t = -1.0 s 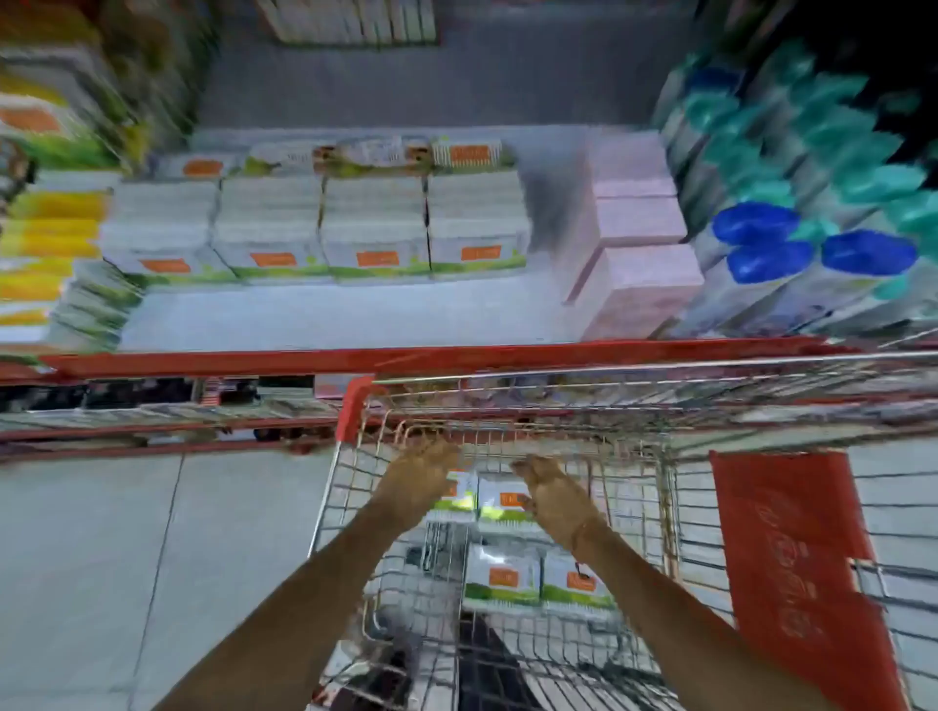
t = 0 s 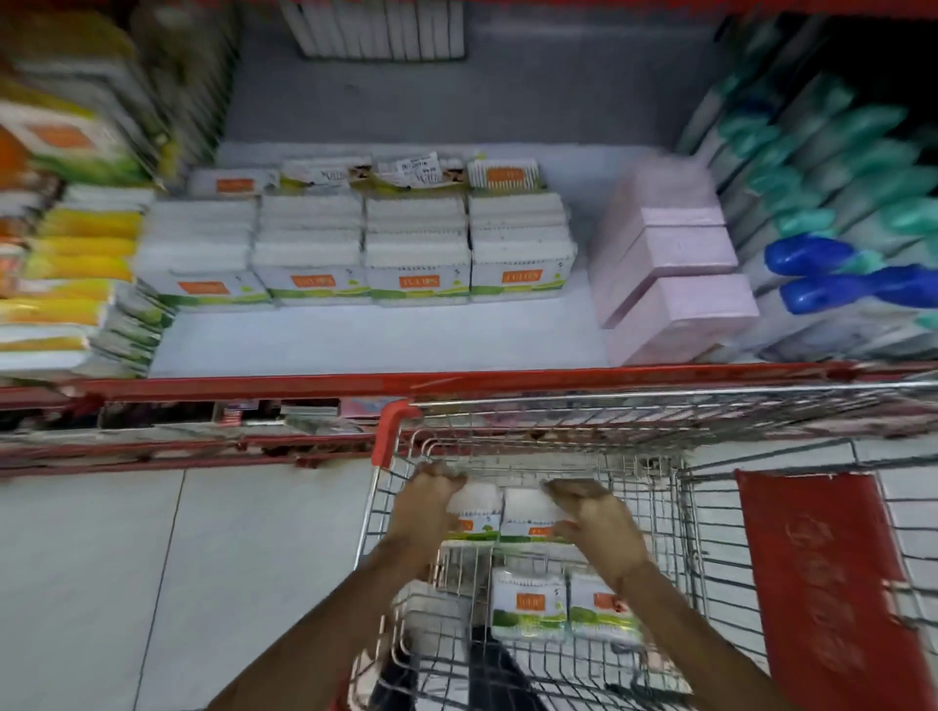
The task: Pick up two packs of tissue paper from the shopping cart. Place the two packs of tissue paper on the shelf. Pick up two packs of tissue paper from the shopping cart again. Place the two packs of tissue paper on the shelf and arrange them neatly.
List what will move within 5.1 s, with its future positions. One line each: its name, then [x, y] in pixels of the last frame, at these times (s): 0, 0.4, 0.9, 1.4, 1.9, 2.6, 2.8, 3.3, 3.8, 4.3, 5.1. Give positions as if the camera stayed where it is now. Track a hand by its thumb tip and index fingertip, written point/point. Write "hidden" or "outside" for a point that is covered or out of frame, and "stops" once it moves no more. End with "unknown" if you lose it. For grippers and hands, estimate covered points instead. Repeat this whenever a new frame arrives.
white tissue pack with orange label: [469, 513] [402, 419] [213, 328] [214, 342] [187, 342] stops
white tissue pack with orange label: [535, 515] [503, 422] [314, 319] [295, 338] [303, 341] stops
white tissue pack with orange label: [528, 604] [528, 604] [528, 604] [528, 604] [528, 604] [534, 600] [540, 603] [514, 594] [486, 430] [454, 332] [434, 338]
white tissue pack with orange label: [604, 608] [604, 608] [604, 608] [604, 608] [604, 608] [600, 602] [597, 605] [583, 577] [591, 417] [550, 325] [550, 337]
left hand: [466, 517]/[467, 469] [385, 437]/[387, 363] [186, 345]/[180, 274] [187, 358]/[180, 289] [352, 411]/[362, 392] [531, 587]/[522, 547] [528, 623]/[528, 557] [510, 601]/[512, 553] [479, 456]/[475, 386] [447, 360]/[448, 289] [165, 367]/[177, 381]
right hand: [551, 541]/[543, 488] [526, 458]/[524, 387] [321, 334]/[317, 263] [295, 350]/[292, 284] [413, 424]/[409, 410] [604, 619]/[603, 546] [603, 620]/[604, 568] [592, 586]/[581, 538] [612, 450]/[610, 386] [566, 344]/[561, 279] [320, 362]/[310, 367]

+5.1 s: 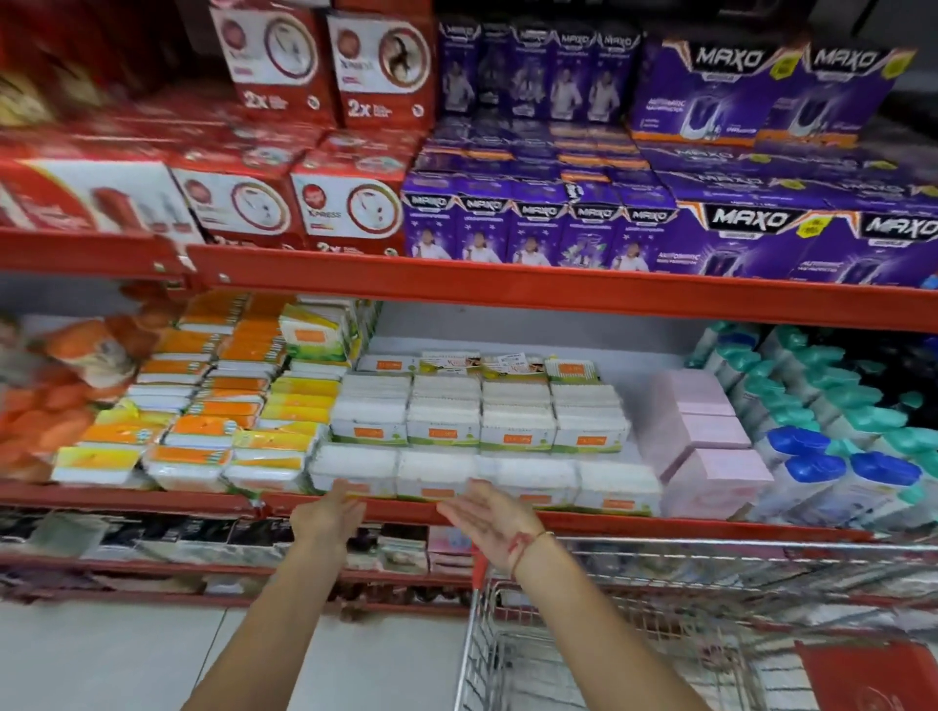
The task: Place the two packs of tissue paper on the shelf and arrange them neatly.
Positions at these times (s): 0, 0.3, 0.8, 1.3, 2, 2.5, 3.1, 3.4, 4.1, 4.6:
white tissue pack with orange label: [353, 471] [358, 458] [358, 443] stops
white tissue pack with orange label: [437, 475] [437, 465] [437, 447] stops
white tissue pack with orange label: [533, 482] [533, 482] [533, 482] [533, 482] [516, 455] [522, 449] stops
white tissue pack with orange label: [617, 488] [617, 488] [617, 488] [617, 488] [599, 459] [600, 451] [591, 450] stops
left hand: [350, 485]/[342, 498] [346, 454]/[337, 467] [352, 440]/[346, 451] [451, 469]/[446, 494] [509, 446]/[500, 459] [499, 445]/[500, 459] [385, 466]/[372, 390] [385, 468]/[375, 385] [537, 473]/[526, 377] [542, 449]/[525, 377]
right hand: [462, 489]/[454, 492] [430, 462]/[432, 470] [440, 446]/[444, 449] [509, 472]/[502, 498] [595, 451]/[588, 466] [574, 439]/[576, 476] [416, 473]/[442, 375] [413, 464]/[441, 377] [570, 472]/[580, 377] [553, 454]/[572, 375]

